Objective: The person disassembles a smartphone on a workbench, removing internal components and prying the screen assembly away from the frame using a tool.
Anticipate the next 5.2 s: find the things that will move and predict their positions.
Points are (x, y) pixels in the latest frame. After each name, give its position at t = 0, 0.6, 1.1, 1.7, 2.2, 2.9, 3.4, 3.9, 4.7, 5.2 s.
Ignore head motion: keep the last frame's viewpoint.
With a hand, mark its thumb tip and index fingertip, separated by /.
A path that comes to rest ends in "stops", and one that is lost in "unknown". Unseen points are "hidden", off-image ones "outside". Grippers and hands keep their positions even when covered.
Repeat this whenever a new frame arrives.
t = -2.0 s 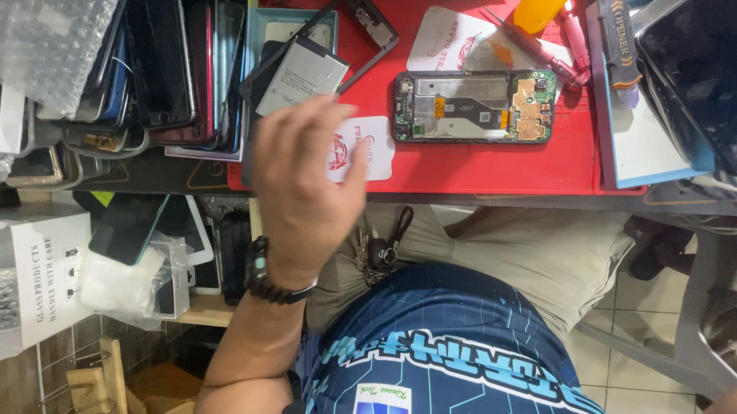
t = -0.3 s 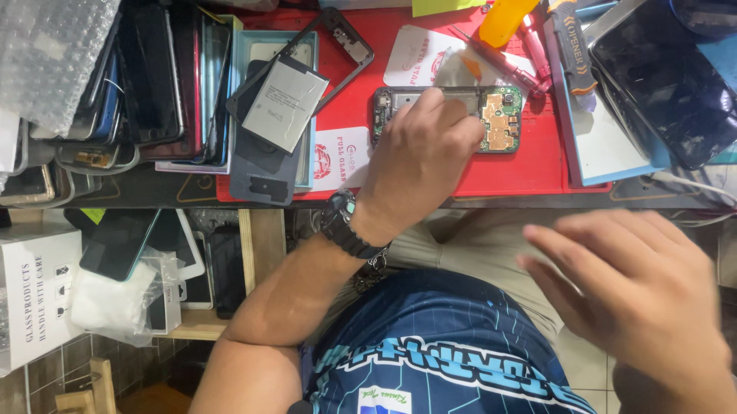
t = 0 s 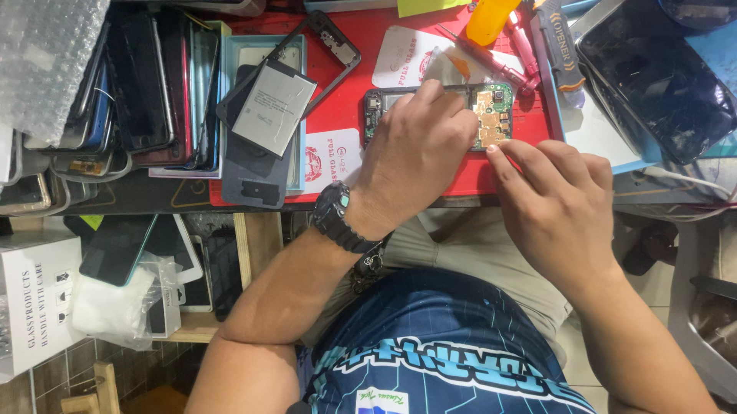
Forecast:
left hand: (466, 132)/(458, 136) (464, 139)/(455, 121) (474, 142)/(463, 138) (459, 138)/(447, 136) (476, 153)/(465, 136) (457, 138)/(443, 130) (403, 176)/(387, 176) (436, 257)/(434, 254) (416, 246)/(425, 227) (396, 227)/(409, 204)
right hand: (505, 181)/(494, 150) (501, 177)/(491, 147) (503, 177)/(493, 147) (500, 176)/(490, 146) (501, 179)/(490, 147) (504, 178)/(484, 144) (500, 177)/(484, 148) (453, 176)/(441, 145) (426, 165)/(421, 152) (453, 185)/(457, 176)

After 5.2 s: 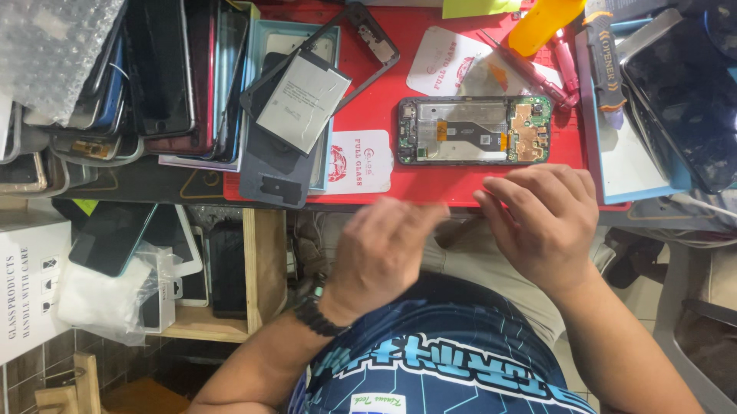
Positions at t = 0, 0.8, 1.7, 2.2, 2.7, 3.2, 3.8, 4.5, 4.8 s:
opened smartphone with cracked black screen: (473, 131) (477, 149) (485, 147) (483, 146) (485, 144) (484, 147) (478, 144) (479, 145) (479, 151)
left hand: (422, 231)/(439, 208) (432, 180)/(436, 174) (496, 149)/(501, 142) (522, 138)/(519, 138) (519, 141)/(521, 138) (509, 145)/(507, 146) (446, 132)/(470, 122) (434, 210)/(454, 93) (434, 202)/(441, 99)
right hand: (483, 192)/(490, 183) (485, 187)/(486, 178) (513, 188)/(520, 179) (513, 181)/(520, 170) (512, 183)/(521, 168) (510, 185)/(518, 168) (509, 185)/(515, 164) (508, 187)/(513, 164) (512, 190)/(523, 174)

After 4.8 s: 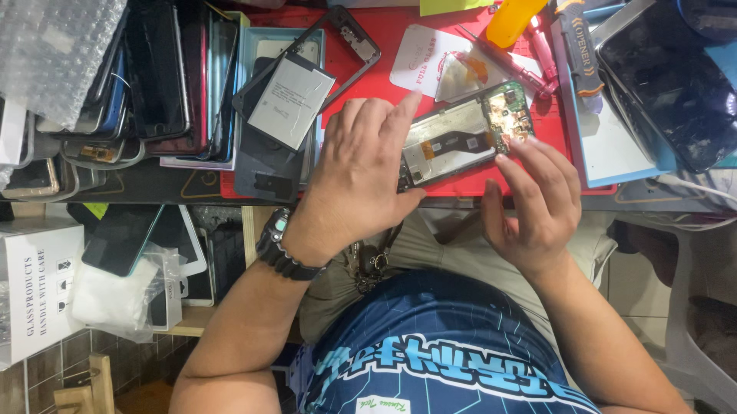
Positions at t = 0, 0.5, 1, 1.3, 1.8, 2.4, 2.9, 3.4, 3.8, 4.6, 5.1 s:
opened smartphone with cracked black screen: (457, 138) (471, 123) (463, 154) (438, 170) (432, 175) (430, 181) (499, 170) (509, 172) (503, 176) (491, 175) (465, 206)
left hand: (418, 191)/(416, 88) (419, 167)/(429, 132) (444, 224)/(450, 181) (434, 230)/(437, 130) (431, 230)/(437, 129) (434, 236)/(438, 135) (484, 238)/(443, 133) (491, 256)/(455, 143) (491, 258)/(450, 138) (457, 223)/(437, 136) (443, 235)/(491, 201)
right hand: (495, 175)/(502, 158) (466, 213)/(484, 181) (450, 258)/(485, 194) (443, 274)/(466, 210) (443, 275)/(460, 213) (449, 279)/(460, 224) (560, 253)/(498, 206) (572, 233)/(499, 202) (561, 231)/(493, 208) (556, 233)/(482, 213) (552, 253)/(472, 225)

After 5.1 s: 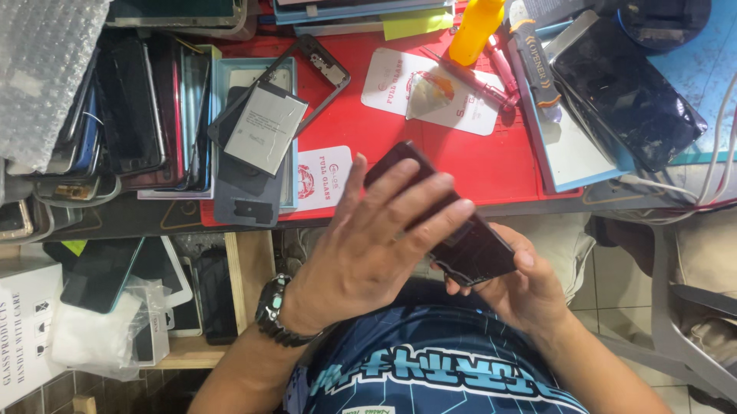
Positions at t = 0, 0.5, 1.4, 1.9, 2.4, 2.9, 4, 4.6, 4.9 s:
opened smartphone with cracked black screen: (443, 215) (437, 140) (445, 132) (437, 136) (443, 140) (444, 143) (457, 141) (460, 128) (449, 135)
black and orange opener pry tool: (534, 63) (534, 63) (539, 63) (625, 162) (605, 167) (603, 171) (653, 92) (637, 51) (567, 53)
left hand: (423, 243)/(460, 208) (453, 177)/(421, 93) (475, 172)/(417, 65) (449, 168)/(438, 75) (453, 177)/(450, 76) (455, 179)/(453, 83) (468, 162)/(456, 96) (498, 152)/(434, 69) (491, 154)/(475, 127)
right hand: (525, 253)/(452, 232) (533, 133)/(558, 116) (543, 101)/(551, 94) (558, 136)/(598, 136) (538, 144)/(582, 139) (537, 149)/(581, 144) (568, 117)/(602, 95) (550, 103)/(581, 71) (513, 103)/(536, 80)

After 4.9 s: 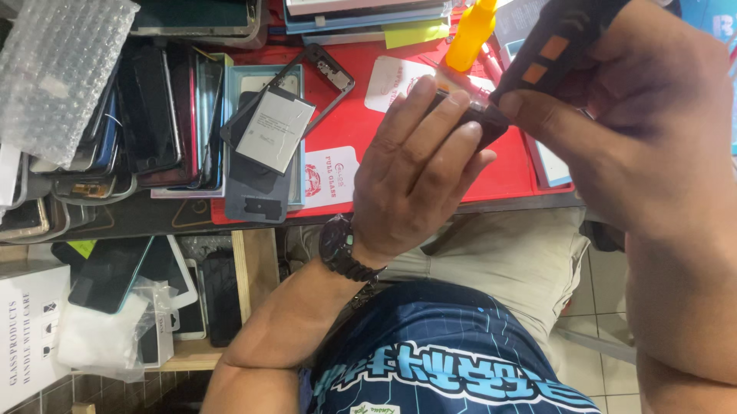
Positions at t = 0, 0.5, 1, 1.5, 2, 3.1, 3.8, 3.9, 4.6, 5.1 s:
opened smartphone with cracked black screen: (449, 132) (441, 128) (434, 127) (439, 118) (437, 121) (437, 117) (430, 119) (429, 120) (427, 124) (431, 127)
black and orange opener pry tool: (555, 46) (526, 42) (566, 54) (578, 136) (552, 41) (569, 98) (552, 129) (568, 107) (564, 84) (590, 76)
left hand: (488, 150)/(474, 123) (479, 146)/(470, 118) (469, 137)/(474, 99) (466, 129)/(473, 97) (468, 133)/(472, 93) (465, 126)/(476, 93) (462, 131)/(474, 97) (458, 134)/(474, 100) (458, 137)/(474, 100) (467, 137)/(474, 113)
right hand: (508, 100)/(529, 77) (504, 83)/(513, 49) (508, 106)/(535, 73) (520, 134)/(542, 122) (504, 96)/(528, 72) (501, 123)/(523, 110) (503, 142)/(528, 131) (505, 129)/(526, 121) (499, 128)/(513, 121) (508, 126)/(520, 117)

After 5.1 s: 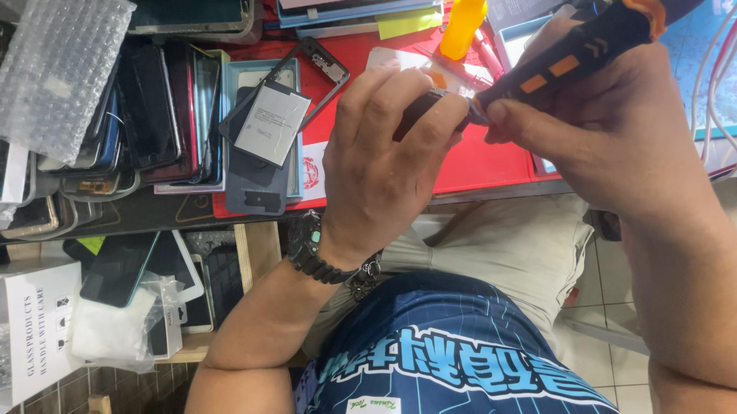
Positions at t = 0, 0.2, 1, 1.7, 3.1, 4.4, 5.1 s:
opened smartphone with cracked black screen: (419, 115) (418, 116) (419, 109) (420, 109) (416, 113) (433, 118) (437, 123)
black and orange opener pry tool: (576, 58) (575, 54) (563, 59) (572, 51) (559, 72) (551, 132) (509, 171)
left hand: (457, 124)/(460, 98) (456, 127)/(462, 102) (444, 115)/(458, 83) (447, 128)/(459, 95) (444, 124)/(458, 88) (423, 131)/(463, 99) (458, 134)/(467, 103)
right hand: (496, 111)/(507, 102) (497, 109)/(504, 104) (489, 110)/(501, 94) (500, 115)/(506, 93) (496, 121)/(508, 102) (490, 148)/(497, 131) (457, 179)/(455, 155)

